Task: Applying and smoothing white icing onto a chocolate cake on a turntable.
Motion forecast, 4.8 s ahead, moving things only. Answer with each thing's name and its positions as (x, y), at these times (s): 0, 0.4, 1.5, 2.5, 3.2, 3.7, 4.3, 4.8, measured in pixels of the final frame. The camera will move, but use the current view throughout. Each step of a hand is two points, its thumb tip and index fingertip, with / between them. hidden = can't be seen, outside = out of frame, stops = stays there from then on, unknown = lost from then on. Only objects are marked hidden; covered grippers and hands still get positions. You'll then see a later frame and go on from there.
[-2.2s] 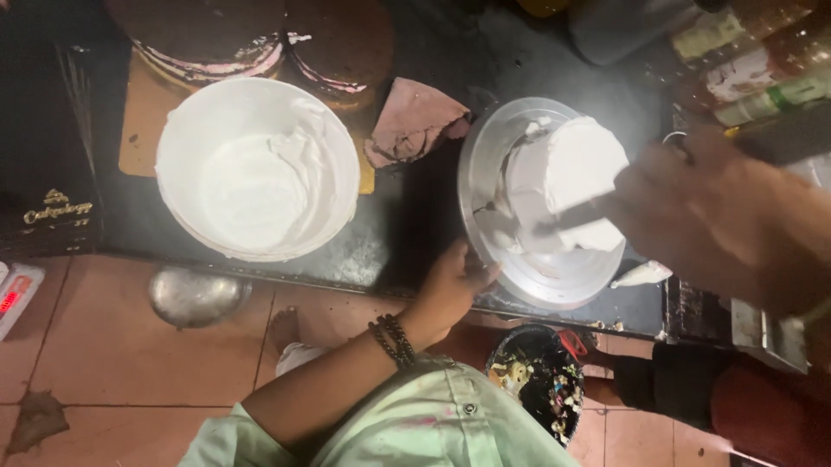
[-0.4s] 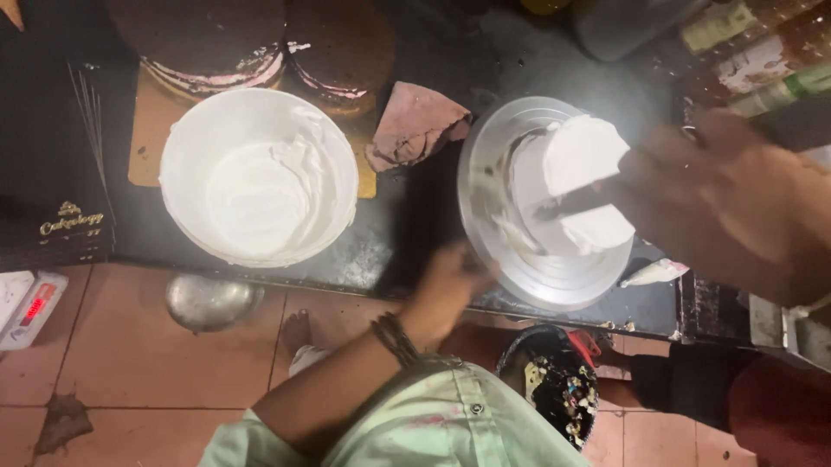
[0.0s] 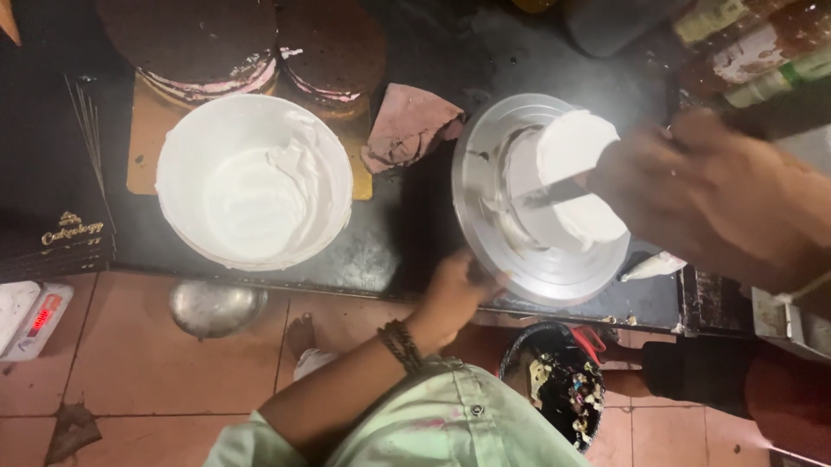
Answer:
long metal icing spatula: (587, 184) (591, 196) (585, 202) (583, 199) (591, 153) (440, 281) (431, 255) (409, 252)
round metal cake turntable: (540, 201) (538, 200) (546, 205) (546, 204) (563, 195) stops
white iced cake: (567, 180) (568, 178) (570, 184) (571, 180) (588, 172) stops
white plastic icing tub: (255, 182) (255, 182) (255, 182) (255, 182) (255, 182) (273, 171) (349, 213) (295, 186)
left hand: (505, 274)/(502, 257) (489, 265)/(484, 248) (505, 279)/(507, 270) (496, 274)/(494, 262) (442, 270)/(439, 250) (237, 239)/(235, 223) (340, 281)/(308, 263) (303, 248)/(277, 248)
right hand: (828, 155)/(762, 133) (690, 198)/(612, 184) (655, 220)/(650, 205) (660, 212)/(657, 195) (612, 179)/(552, 151) (472, 316)/(452, 276) (453, 274)/(427, 239) (411, 278)/(389, 264)

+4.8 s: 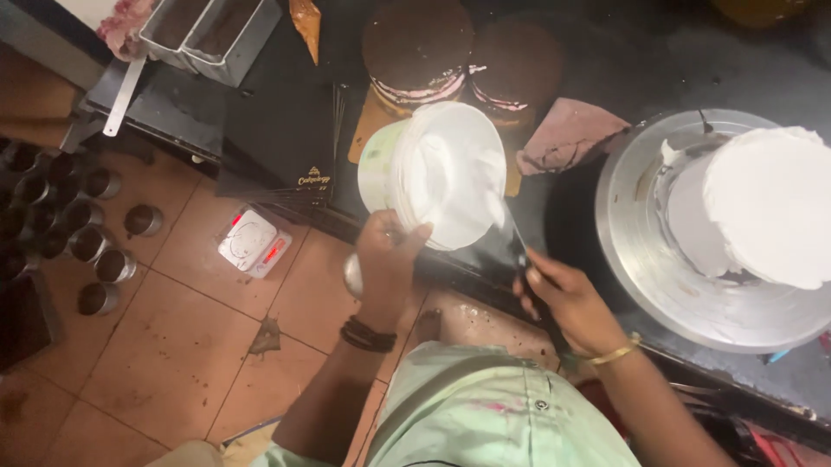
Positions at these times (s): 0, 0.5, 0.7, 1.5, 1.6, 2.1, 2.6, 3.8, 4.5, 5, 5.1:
long metal icing spatula: (525, 257) (545, 285) (544, 262) (522, 273) (522, 244) (530, 281) (542, 254) (539, 259) (511, 270) (548, 281) (539, 281)
white plastic icing tub: (434, 175) (449, 181) (467, 193) (442, 172) (441, 178) (440, 182) (446, 193) (437, 189) (416, 175) (415, 185) (435, 189)
left hand: (428, 227)/(409, 223) (442, 242)/(420, 229) (453, 255)/(432, 241) (433, 223)/(417, 223) (436, 228)/(419, 227) (438, 242)/(420, 233) (437, 252)/(418, 243) (433, 244)/(418, 239) (410, 221)/(404, 221) (418, 229)/(405, 225) (437, 239)/(421, 234)
right hand: (520, 282)/(503, 264) (557, 315)/(544, 281) (547, 285)/(523, 248) (526, 294)/(509, 288) (515, 275)/(509, 251) (548, 297)/(525, 268) (539, 271)/(522, 242) (550, 278)/(530, 249) (520, 292)/(513, 303) (562, 305)/(548, 273) (569, 303)/(544, 271)

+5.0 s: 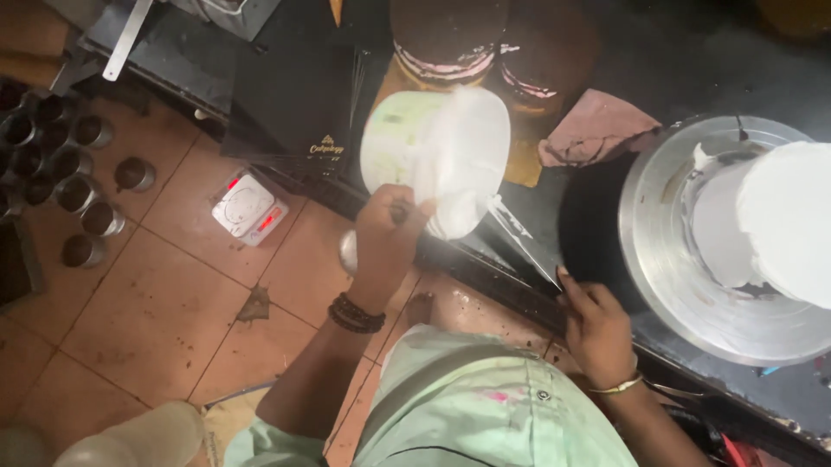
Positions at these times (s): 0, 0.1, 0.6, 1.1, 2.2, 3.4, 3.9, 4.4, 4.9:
long metal icing spatula: (552, 278) (543, 275) (525, 291) (716, 318) (783, 214) (778, 241) (784, 265) (788, 211) (777, 260)
round metal cake turntable: (738, 240) (738, 240) (738, 240) (738, 240) (695, 213) (705, 214) (695, 212) (701, 225) (697, 216)
white iced cake: (782, 223) (782, 223) (782, 223) (782, 223) (750, 206) (754, 213) (747, 212) (753, 220) (747, 213)
white plastic icing tub: (436, 160) (457, 166) (470, 169) (432, 126) stops
left hand: (432, 205)/(419, 200) (451, 218)/(435, 211) (456, 214)/(443, 207) (422, 228)/(440, 225) (615, 269)/(618, 266) (616, 266)/(617, 255) (608, 253)/(613, 245) (623, 295)/(627, 298) (615, 268)/(624, 257)
right hand: (561, 302)/(554, 269) (570, 301)/(551, 266) (541, 303)/(527, 305) (721, 360)/(695, 363) outside outside outside outside outside

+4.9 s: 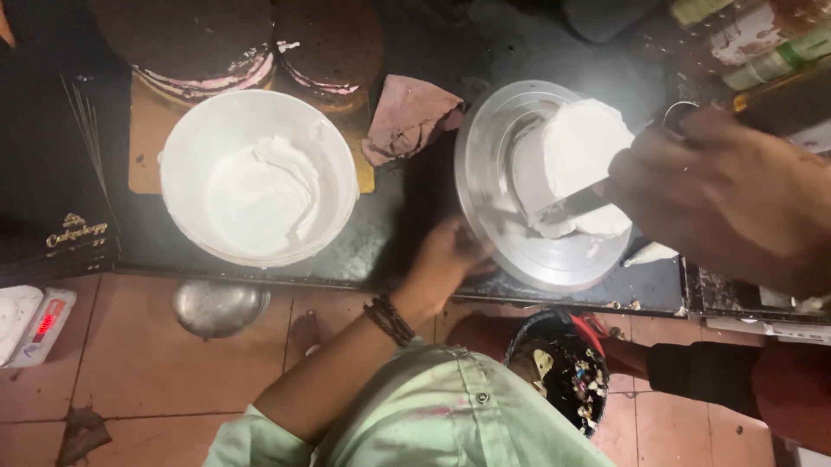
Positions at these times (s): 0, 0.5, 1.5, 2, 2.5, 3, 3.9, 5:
long metal icing spatula: (600, 195) (602, 190) (610, 199) (590, 179) (588, 157) (602, 195) (608, 203) (611, 210)
left hand: (491, 242)/(492, 227) (478, 226)/(478, 216) (476, 225)/(477, 216) (501, 259)/(503, 251) (516, 273)/(521, 273) (484, 239)/(496, 225) (467, 240)/(482, 199) (499, 273)/(501, 268)
right hand: (682, 215)/(634, 176) (699, 185)/(665, 161) (692, 206)/(678, 200) (767, 181)/(755, 174) (742, 163)/(732, 148) (660, 194)/(626, 182) (678, 223)/(660, 201) (694, 245)/(652, 213)

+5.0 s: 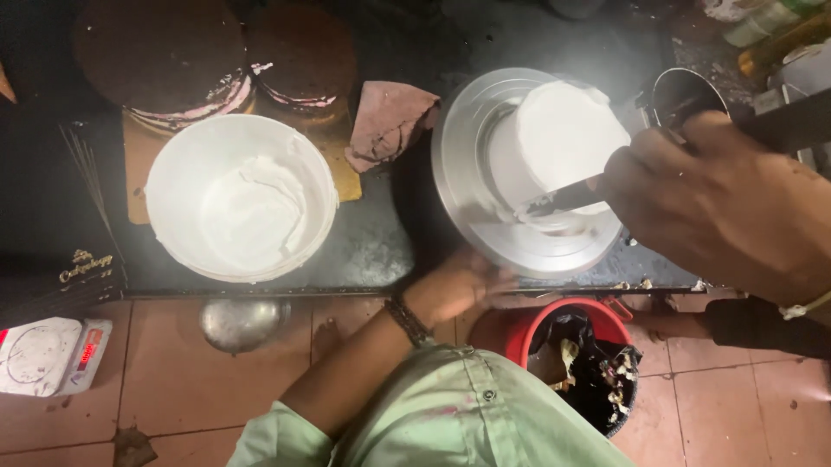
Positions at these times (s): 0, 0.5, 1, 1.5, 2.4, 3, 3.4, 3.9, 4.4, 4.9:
long metal icing spatula: (595, 191) (618, 206) (432, 236) (417, 269) (445, 280) (506, 256) (442, 197) (442, 274) (653, 224) (602, 215)
round metal cake turntable: (528, 173) (531, 172) (545, 169) (545, 169) (545, 169) (545, 169) (545, 169) (545, 169) (545, 169) (535, 165)
white iced cake: (561, 152) (567, 147) (576, 144) (576, 144) (576, 144) (576, 144) (576, 144) (576, 144) (576, 144) (565, 142)
white plastic icing tub: (241, 197) (241, 197) (241, 197) (248, 183) (172, 169) stops
pink cloth: (390, 123) (390, 123) (390, 123) (390, 123) (390, 123) (401, 94) (384, 233) (400, 215) (380, 175) (383, 195)
left hand: (494, 266)/(496, 261) (503, 274)/(515, 241) (416, 277)/(410, 237) (217, 273)/(196, 254) (218, 268)/(216, 266) (393, 119)/(401, 101) (365, 238)/(376, 218) (401, 216)/(391, 185) (391, 216)/(383, 168) (444, 199)/(446, 206)
right hand: (683, 218)/(637, 189) (695, 229)/(646, 194) (468, 285)/(454, 240) (445, 312)/(420, 266) (474, 310)/(451, 286) (526, 327)/(537, 274) (472, 282)/(473, 238) (469, 319)/(462, 268) (644, 262)/(666, 232) (601, 243)/(607, 214)

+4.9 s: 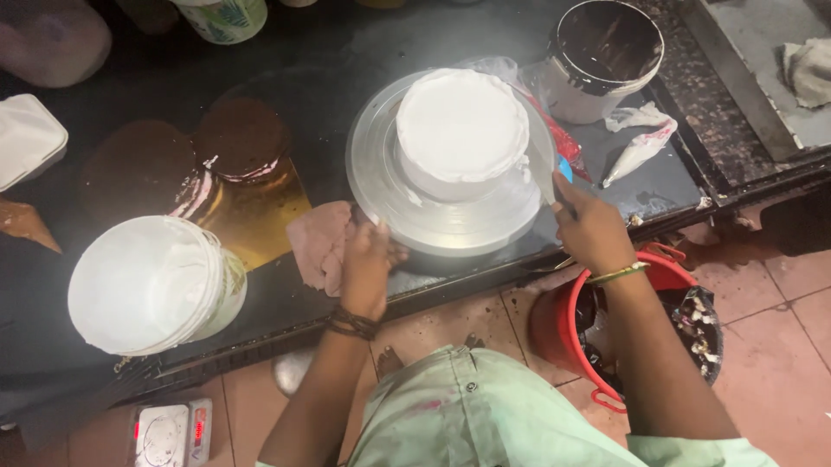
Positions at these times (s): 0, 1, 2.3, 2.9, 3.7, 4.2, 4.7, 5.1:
long metal icing spatula: (548, 179) (557, 208) (573, 229) (481, 198) (291, 308) (301, 288) (405, 301) (561, 239)
pink cloth: (321, 244) (321, 244) (321, 244) (338, 237) (300, 389) (358, 318) (320, 288) (300, 267)
left hand: (385, 226)/(396, 230) (438, 265)/(448, 274) (418, 249)/(425, 257) (351, 271)/(327, 246) (287, 426)/(285, 372) (354, 344)/(359, 305) (324, 283)/(324, 263) (331, 268)/(310, 248)
right hand: (555, 207)/(557, 175) (572, 240)/(571, 201) (592, 265)/(591, 225) (509, 267)/(494, 221) (338, 320)/(306, 309) (383, 327)/(366, 303) (467, 330)/(429, 288) (594, 326)/(569, 295)

